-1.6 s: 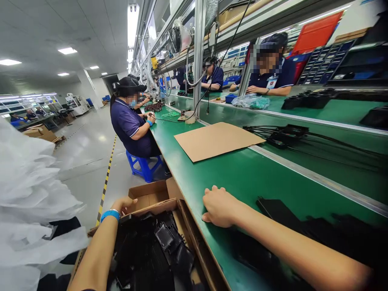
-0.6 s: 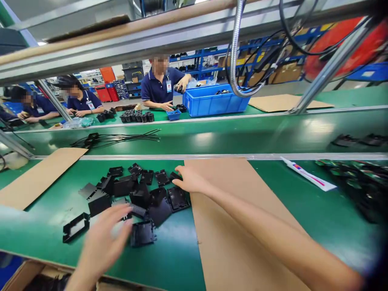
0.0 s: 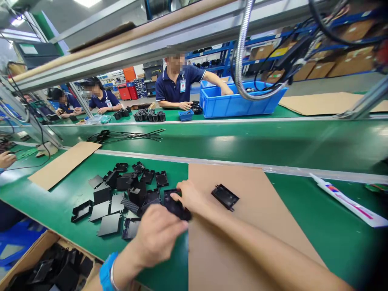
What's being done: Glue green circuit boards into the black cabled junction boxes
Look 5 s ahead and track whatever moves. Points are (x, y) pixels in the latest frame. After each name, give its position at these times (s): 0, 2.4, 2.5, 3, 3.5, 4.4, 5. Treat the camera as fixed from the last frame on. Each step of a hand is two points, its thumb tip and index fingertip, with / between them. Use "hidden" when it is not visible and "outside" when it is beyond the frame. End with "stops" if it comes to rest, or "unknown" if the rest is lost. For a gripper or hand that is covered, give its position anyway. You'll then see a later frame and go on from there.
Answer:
black plastic junction box: (225, 196) (225, 196) (225, 196) (225, 196) (225, 196) (231, 182) (238, 181)
black plastic junction box: (176, 205) hidden hidden hidden (219, 218) (234, 199) (240, 194)
black plastic junction box: hidden hidden hidden hidden (220, 233) (240, 215) (233, 210)
black plastic junction box: hidden hidden hidden hidden (225, 250) (253, 241) hidden
black plastic junction box: hidden hidden hidden hidden (251, 283) (269, 276) hidden

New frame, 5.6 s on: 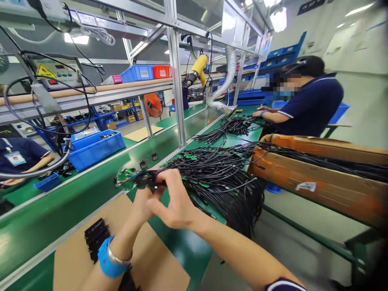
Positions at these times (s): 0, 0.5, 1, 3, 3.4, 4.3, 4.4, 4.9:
green circuit board with cables: hidden hidden (48, 187) (101, 234) (104, 243) (91, 225) stops
green circuit board with cables: hidden hidden (35, 223) (109, 248) (107, 255) (104, 258) (101, 254) (97, 240)
green circuit board with cables: hidden hidden outside (110, 264) (105, 272) stops
green circuit board with cables: hidden hidden outside (117, 283) (111, 290) stops
left hand: (168, 184)/(169, 172) (82, 208)/(88, 205) (47, 214)/(39, 211) outside/(81, 285) (76, 286)/outside (92, 289)/(92, 285) (85, 280)/(87, 277) (82, 257)/(85, 259)
right hand: (145, 202)/(153, 185) (154, 196)/(147, 178) (157, 195)/(149, 177) unknown

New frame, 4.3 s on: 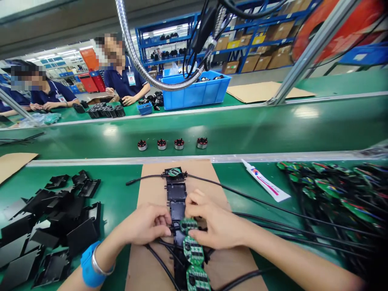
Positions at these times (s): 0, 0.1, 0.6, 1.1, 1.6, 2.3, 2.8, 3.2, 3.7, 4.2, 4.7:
green circuit board with cables: (189, 226) (187, 218) (178, 192) (177, 188) stops
green circuit board with cables: (193, 251) (193, 251) (193, 251) (196, 239) (181, 208) stops
green circuit board with cables: (198, 280) (198, 280) (198, 280) (198, 280) (197, 285) (189, 237) stops
green circuit board with cables: hidden hidden hidden hidden hidden hidden outside (193, 286) (191, 272) (190, 275) (190, 275)
white glue tube: (267, 183) (267, 183) (267, 183) (267, 183) (267, 183) (267, 183) (267, 183) (267, 183) (267, 183) (254, 176) (212, 185)
left hand: (169, 234)/(169, 230) (165, 220)/(166, 219) (162, 193)/(163, 195) (168, 234)/(166, 234) (172, 249)/(170, 245) (158, 229)/(159, 235) (154, 277)/(156, 284) (142, 276)/(146, 278) (138, 271)/(142, 270) (195, 223)/(195, 217) (214, 201)/(210, 209)
right hand: (193, 234)/(195, 226) (191, 223)/(191, 214) (198, 193)/(196, 197) (196, 244)/(197, 238) (200, 257)/(201, 248) (206, 233)/(201, 231) (233, 286)/outside (226, 275)/outside (224, 272)/(225, 284) (243, 167)/(253, 176) (209, 191)/(211, 190)

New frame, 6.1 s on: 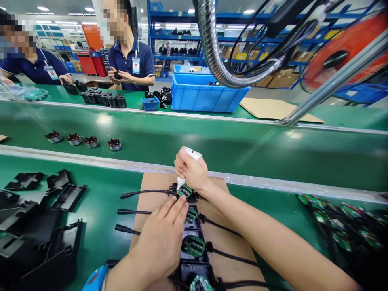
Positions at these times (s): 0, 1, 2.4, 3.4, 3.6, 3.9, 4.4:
white glue tube: (189, 164) (205, 170) (194, 193) (206, 194) (231, 207) (208, 227) (216, 241)
left hand: (184, 227)/(189, 205) (179, 227)/(188, 206) (184, 280)/(195, 240) (182, 279)/(194, 243) outside/(201, 267) outside/(203, 281) outside/(204, 281)
right hand: (180, 149)/(185, 162) (194, 156)/(202, 171) (186, 181)/(196, 197) (200, 182)/(205, 197) (223, 190)/(228, 210) (201, 207)/(208, 226) (208, 222)/(217, 244)

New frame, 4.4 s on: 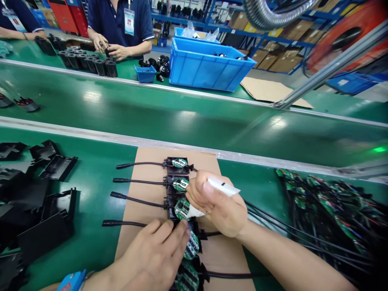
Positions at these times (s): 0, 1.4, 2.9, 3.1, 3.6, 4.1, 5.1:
white glue tube: (213, 195) (228, 267) outside outside outside outside hidden
left hand: (183, 259)/(191, 231) outside/(189, 271) outside outside outside outside outside
right hand: (204, 182)/(209, 201) (216, 251)/(218, 263) outside outside outside outside unknown

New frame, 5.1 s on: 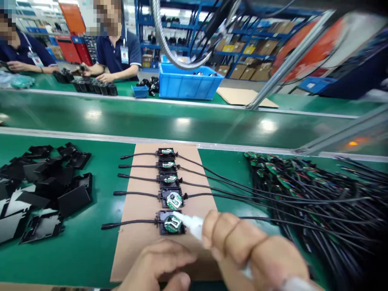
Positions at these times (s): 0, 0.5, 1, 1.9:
white glue tube: (233, 251) (204, 162) (223, 151) (223, 151)
left hand: (182, 273)/(196, 259) (200, 171)/(193, 168) (148, 224)/(154, 222) (154, 220)/(157, 224)
right hand: (268, 275)/(240, 264) (203, 168)/(202, 155) (207, 191)/(203, 189) (191, 232)/(184, 231)

